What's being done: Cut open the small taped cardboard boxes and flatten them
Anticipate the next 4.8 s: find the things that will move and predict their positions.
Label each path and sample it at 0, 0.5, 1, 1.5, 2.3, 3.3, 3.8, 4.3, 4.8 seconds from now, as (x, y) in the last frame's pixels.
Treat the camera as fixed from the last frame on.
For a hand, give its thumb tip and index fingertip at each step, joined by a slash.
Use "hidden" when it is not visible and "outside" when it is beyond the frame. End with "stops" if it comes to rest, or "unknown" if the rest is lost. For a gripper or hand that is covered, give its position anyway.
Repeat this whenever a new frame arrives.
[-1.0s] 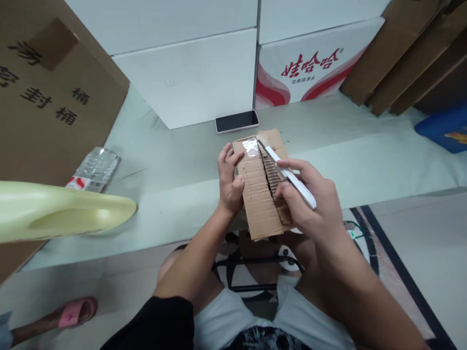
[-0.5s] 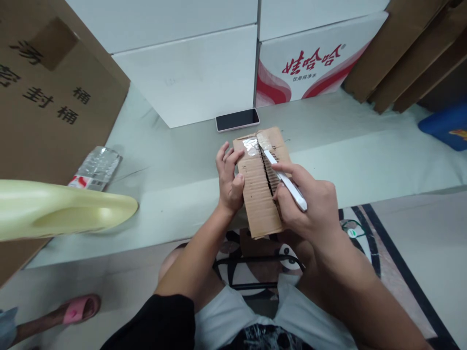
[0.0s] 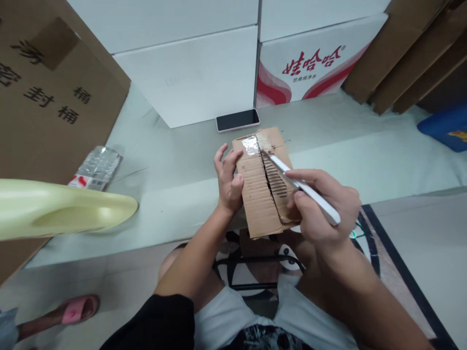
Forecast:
white utility knife: (304, 190) (296, 173) (283, 175) (283, 178) (299, 159) hidden hidden hidden hidden
small cardboard box with torn surface: (264, 184) (270, 192) (265, 193) (267, 193) (252, 192) (272, 192) (256, 183) (252, 162) (255, 160)
left hand: (241, 177)/(242, 152) (246, 184)/(255, 160) (244, 185)/(257, 162) (243, 183)/(255, 161) (239, 176)/(240, 158) (270, 208)/(256, 152) (212, 169)/(206, 148) (213, 165)/(211, 164) (233, 190)/(222, 175)
right hand: (297, 192)/(284, 178) (288, 180)/(277, 162) (280, 184)/(267, 167) (281, 186)/(267, 169) (281, 173)/(291, 155) (315, 204)/(294, 198) (306, 164)/(302, 156) (312, 163)/(291, 157) (321, 162)/(302, 143)

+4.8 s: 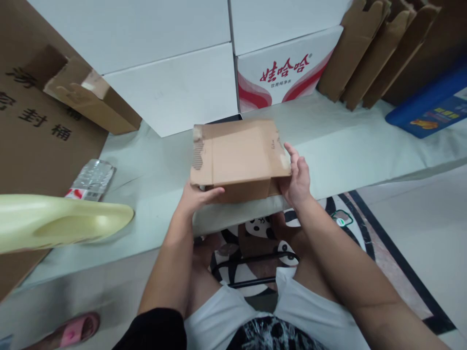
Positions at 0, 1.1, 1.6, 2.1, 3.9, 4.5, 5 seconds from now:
small cardboard box with torn surface: (239, 160) (226, 164) (250, 212) (231, 168) (412, 49) (375, 58) (381, 48)
left hand: (221, 190)/(211, 177) (171, 161)/(182, 164) unknown
right hand: (294, 157)/(281, 141) (288, 154)/(284, 154) (274, 174)/(277, 188) (310, 153)/(284, 161) (379, 90)/(379, 85) (341, 94)/(358, 82) unknown

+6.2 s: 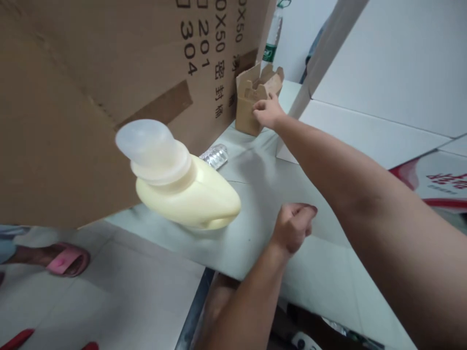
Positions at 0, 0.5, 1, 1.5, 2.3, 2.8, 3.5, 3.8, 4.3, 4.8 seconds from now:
white utility knife: (412, 275) (412, 275) (412, 275) (412, 275) (412, 275) (412, 275) outside outside outside outside
small taped cardboard box with scuffed flaps: (257, 99) (261, 132) (374, 261) (397, 265) (448, 241) (432, 270) (428, 270) (439, 273) (434, 270) (428, 267)
left hand: (315, 209)/(298, 225) (306, 226)/(303, 234) (309, 192)/(305, 171) (378, 232)/(349, 201) unknown
right hand: (255, 113)/(254, 112) (277, 152)/(270, 152) outside (453, 329)/outside outside/(451, 297) outside/(461, 295) outside outside outside outside

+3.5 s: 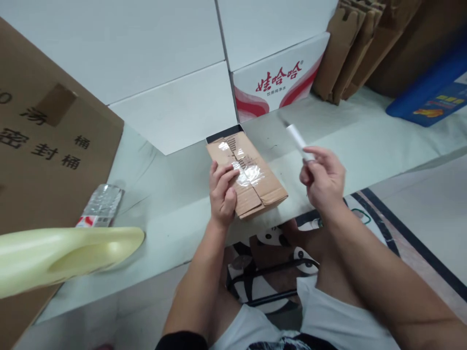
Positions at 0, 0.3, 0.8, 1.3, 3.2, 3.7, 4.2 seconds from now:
white utility knife: (299, 142) (305, 179) (275, 187) (269, 188) (276, 165) stops
small taped cardboard box with scuffed flaps: (247, 175) (246, 174) (241, 176) (240, 175) (237, 165) (236, 165) (247, 162)
left hand: (232, 189)/(239, 173) (233, 189)/(237, 172) (234, 189)/(238, 175) (234, 188)/(239, 176) (240, 205)/(214, 164) (212, 181)/(205, 176) (215, 184)/(224, 184)
right hand: (304, 160)/(295, 155) (292, 195)/(295, 180) (273, 189)/(267, 188) (268, 191)/(263, 190) (269, 192)/(255, 175) (265, 196)/(274, 156) (266, 190)/(280, 157)

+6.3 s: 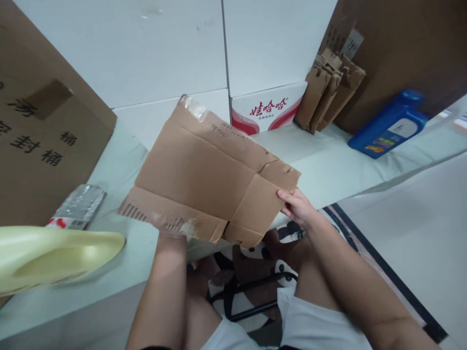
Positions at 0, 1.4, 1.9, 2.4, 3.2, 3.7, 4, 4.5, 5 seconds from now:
small taped cardboard box with scuffed flaps: (212, 175) (347, 98) (341, 92) (343, 103) stops
small taped plain cardboard box: hidden (97, 127) (97, 127) (97, 127) (97, 127) (97, 127) (97, 127) (90, 143) (156, 209)
left hand: (175, 185)/(191, 184) (198, 168)/(212, 172) (195, 170)/(210, 172) (173, 179)/(192, 180) (146, 187)/(167, 189) (134, 194)/(138, 213) (114, 197)/(129, 216) (96, 208)/(112, 221) (109, 201)/(104, 190)
right hand: (280, 190)/(276, 195) (345, 102)/(345, 103) (331, 104)/(337, 88) (223, 156)/(218, 150) (201, 190)/(192, 185) (152, 173)/(139, 166) (112, 153)/(105, 144) (107, 164)/(97, 158) (218, 216)/(218, 231)

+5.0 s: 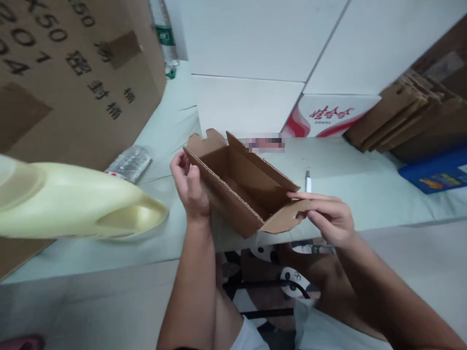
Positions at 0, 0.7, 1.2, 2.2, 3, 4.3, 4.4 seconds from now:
white utility knife: (308, 186) (308, 186) (308, 186) (308, 186) (308, 186) (342, 168) (367, 157)
small taped plain cardboard box: (241, 185) (300, 174) (302, 187) (294, 187) (271, 166) (296, 179) (296, 179)
left hand: (192, 164)/(183, 152) (234, 153)/(243, 153) (240, 154)/(241, 155) (254, 161)/(241, 148) (219, 154)/(225, 159) (279, 182)/(278, 168) (279, 182)/(279, 168)
right hand: (305, 209)/(297, 225) (338, 206)/(335, 189) (332, 223)/(339, 207) (314, 223)/(326, 193) (308, 218)/(302, 182) (341, 172)/(331, 160) (354, 170)/(354, 146)

